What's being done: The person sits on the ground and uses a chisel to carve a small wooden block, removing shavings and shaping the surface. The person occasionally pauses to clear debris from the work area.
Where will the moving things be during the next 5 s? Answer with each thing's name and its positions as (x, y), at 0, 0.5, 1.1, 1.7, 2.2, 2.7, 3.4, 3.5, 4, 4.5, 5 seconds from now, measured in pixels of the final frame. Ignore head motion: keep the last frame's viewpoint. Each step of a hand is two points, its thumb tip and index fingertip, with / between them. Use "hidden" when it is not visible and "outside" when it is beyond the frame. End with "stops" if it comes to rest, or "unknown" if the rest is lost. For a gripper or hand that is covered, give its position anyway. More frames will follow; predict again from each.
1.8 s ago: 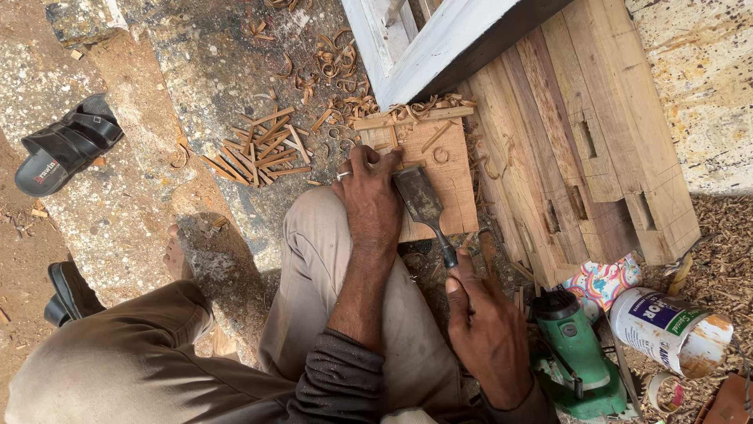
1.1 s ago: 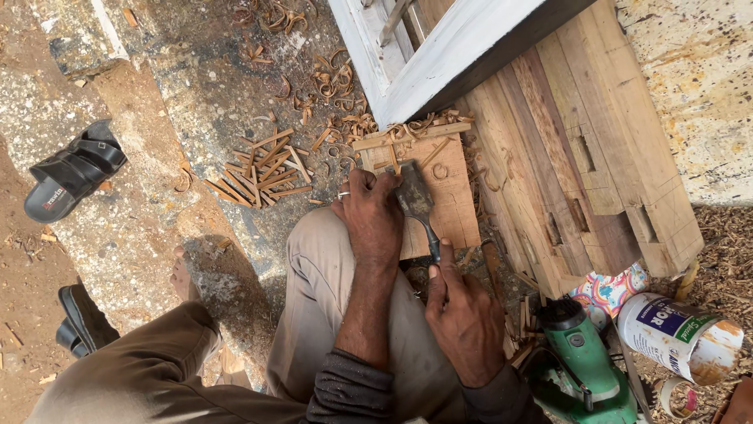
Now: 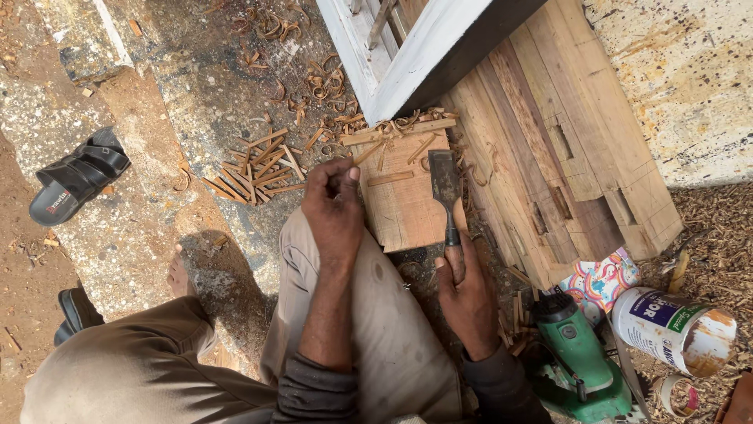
wide chisel with wooden handle: (451, 221) (450, 220) (450, 220) (450, 220) (450, 220) (450, 220) (450, 220) (450, 220) (461, 229) (429, 249) (422, 251)
small wooden peg: (367, 153) (221, 188) hidden hidden hidden hidden hidden hidden hidden hidden hidden
small wooden peg: hidden hidden hidden (459, 240) (379, 156) (381, 160) (378, 153) (378, 153) (382, 157) (378, 155) (384, 160)
left hand: (357, 169)/(350, 165) (232, 186)/(210, 181) (307, 176)/(293, 172) (456, 252)/(463, 227) (364, 189)/(384, 172) (385, 192)/(388, 183) (389, 189)/(379, 168) (388, 190)/(380, 167) (389, 193)/(382, 169) (373, 194)/(382, 168) (373, 193)/(372, 153)
right hand: (440, 260)/(465, 228) (514, 284)/(533, 261) (492, 309)/(501, 306) (470, 253)/(468, 238) (467, 252)/(475, 227) (409, 187)/(408, 166) (406, 205)/(414, 190) (424, 219)/(433, 199) (459, 281)/(480, 245) (439, 299)/(450, 267) (421, 306)/(429, 265)

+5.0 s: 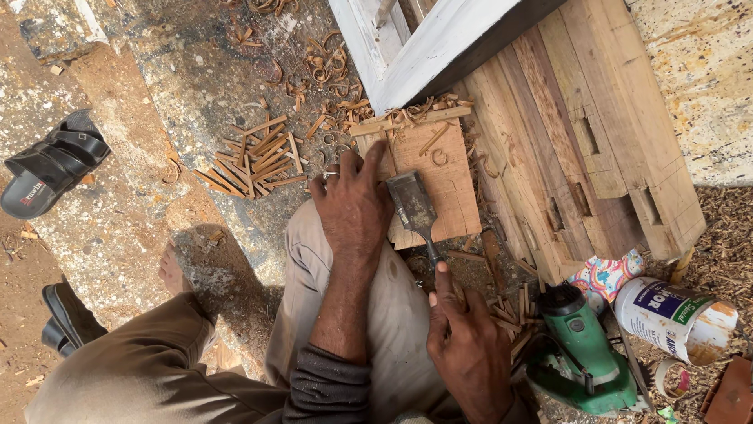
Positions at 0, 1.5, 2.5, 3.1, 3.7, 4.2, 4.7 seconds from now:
wide chisel with wooden handle: (431, 247) (421, 215) (456, 223) (454, 231) (455, 234) (434, 244) (423, 248)
small wooden peg: (389, 153) (391, 129) (388, 142) (381, 148) (381, 149) (381, 151) (385, 154)
left hand: (378, 188)/(377, 145) (376, 175)/(358, 146) (392, 171)/(381, 166) (388, 175)/(377, 175) (395, 185)/(377, 151) (370, 185)/(378, 154) (373, 189)/(364, 156)
right hand: (433, 306)/(442, 264) (425, 268)/(435, 231) (479, 269)/(471, 242) (477, 282)/(475, 252) (469, 287)/(479, 251) (447, 296)/(455, 263) (428, 302)/(438, 261)

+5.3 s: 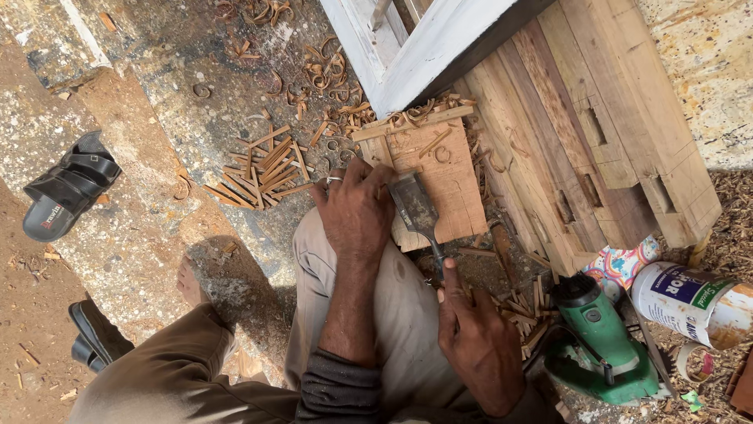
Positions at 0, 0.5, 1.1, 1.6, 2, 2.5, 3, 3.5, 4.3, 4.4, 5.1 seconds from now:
wide chisel with wooden handle: (437, 247) (419, 219) (464, 209) (469, 224) (466, 223) (467, 242) (457, 254) (456, 250) (454, 248) (453, 247) (442, 226)
small wooden peg: (387, 154) (384, 143) (386, 157) (386, 158) (395, 153) (402, 157) (403, 158) (402, 157) (404, 158) (403, 154) (403, 147)
left hand: (380, 194)/(387, 178) (384, 190)/(393, 174) (395, 182)/(381, 190) (394, 189)/(383, 169) (396, 184)/(393, 180) (406, 189)/(400, 173) (394, 196)/(400, 172) (390, 195)/(399, 170) (401, 192)/(390, 161) (398, 191)/(394, 163) (402, 185)/(416, 174)
right hand: (443, 303)/(449, 262) (420, 265)/(430, 224) (482, 250)/(470, 226) (476, 269)/(484, 233) (478, 267)/(487, 233) (481, 285)/(489, 251) (473, 301)/(479, 268) (471, 295)/(474, 259) (461, 285)/(466, 246) (466, 292)/(471, 255) (445, 271)/(457, 232)

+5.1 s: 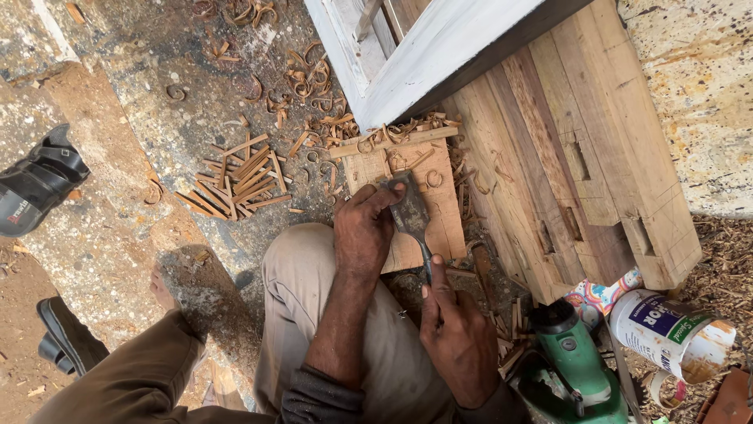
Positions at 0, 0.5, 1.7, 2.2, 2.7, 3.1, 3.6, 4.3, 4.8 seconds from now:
wide chisel with wooden handle: (426, 251) (422, 225) (460, 272) (445, 280) (446, 281) (442, 279) (434, 275) (428, 263) (411, 225)
small wooden peg: (388, 167) (384, 171) (389, 179) (388, 179) (387, 179) (388, 180) (390, 180) (389, 185) (375, 168)
left hand: (386, 206)/(401, 195) (392, 207)/(390, 176) (402, 208)/(392, 183) (378, 218)/(389, 184) (380, 216)/(389, 183) (372, 213)/(374, 179) (376, 215)/(361, 187) (381, 216)/(370, 190) (381, 204)/(368, 178)
right hand: (426, 297)/(440, 258) (432, 264)/(441, 227) (470, 318)/(478, 281) (459, 323)/(464, 288) (464, 326)/(468, 290) (455, 322)/(460, 287) (435, 312)/(444, 277) (428, 295)/(441, 261) (409, 266)/(426, 230)

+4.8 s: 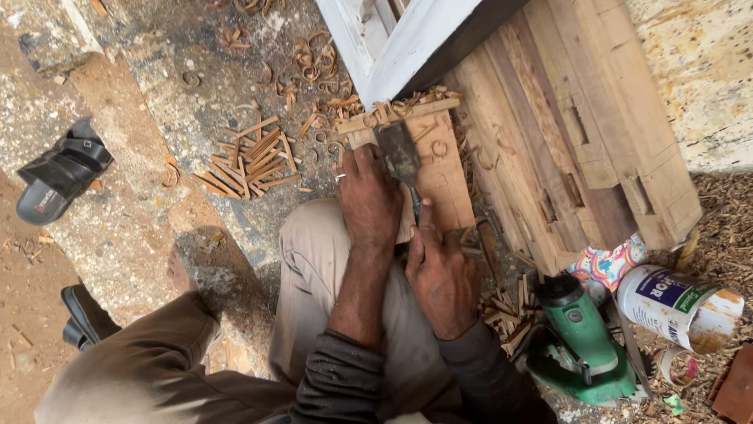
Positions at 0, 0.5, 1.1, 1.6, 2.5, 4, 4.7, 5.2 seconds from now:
wide chisel with wooden handle: (415, 198) (417, 199) (472, 225) (455, 248) (428, 220) (466, 215) stops
small wooden peg: (380, 145) (381, 152) (390, 148) (396, 150) (394, 145) (370, 154) (248, 153) (311, 156)
left hand: (386, 180)/(373, 154) (390, 180)/(376, 156) (400, 179)/(393, 167) (391, 189)/(395, 153) (389, 185)/(399, 160) (346, 164)/(344, 150) (256, 167)/(228, 158) (338, 169)/(328, 166)
right hand: (415, 237)/(430, 202) (419, 239)/(432, 207) (487, 265)/(483, 237) (466, 288)/(476, 258) (429, 252)/(442, 213) (457, 263)/(478, 225) (533, 302)/(532, 293) (484, 299)/(484, 289)

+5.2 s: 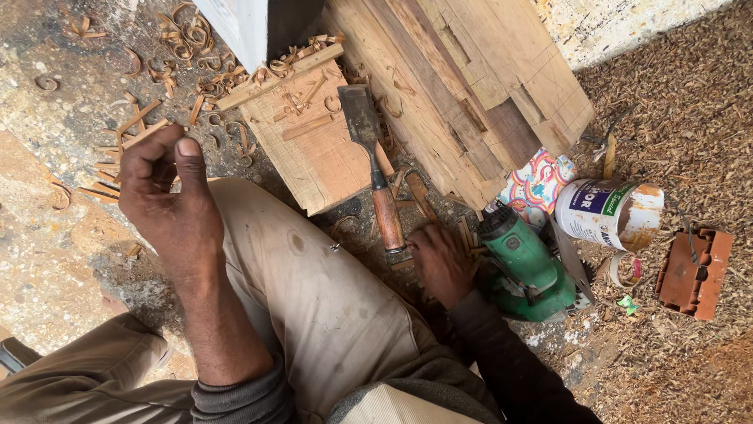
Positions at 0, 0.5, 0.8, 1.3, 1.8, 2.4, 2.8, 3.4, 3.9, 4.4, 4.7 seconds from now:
small wooden peg: hidden hidden (445, 238) (443, 234) (440, 229) (284, 110) (280, 124) (267, 121) (308, 110) (288, 126) (291, 132)
thin wooden stick: (314, 90) (314, 90) (314, 90) (314, 90) (314, 90) hidden hidden (321, 52) (324, 62) stops
left hand: (189, 144)/(179, 144) (198, 142)/(189, 143) (223, 143)/(213, 141) (242, 146)/(233, 140) (312, 174)/(313, 166) (284, 153)/(260, 127) (279, 160)/(270, 148) (280, 156)/(269, 149) (286, 151)/(275, 142) (294, 153)/(269, 130) (255, 125)/(263, 104)
right hand: (413, 248)/(411, 238) (406, 273)/(405, 260) (445, 234)/(440, 232) (423, 272)/(422, 262) (451, 218)/(442, 199) (292, 101)/(297, 87) (293, 130)/(300, 120) (289, 128)/(295, 118) (323, 119)/(331, 118) (362, 171)/(374, 170) (361, 230)/(394, 195)

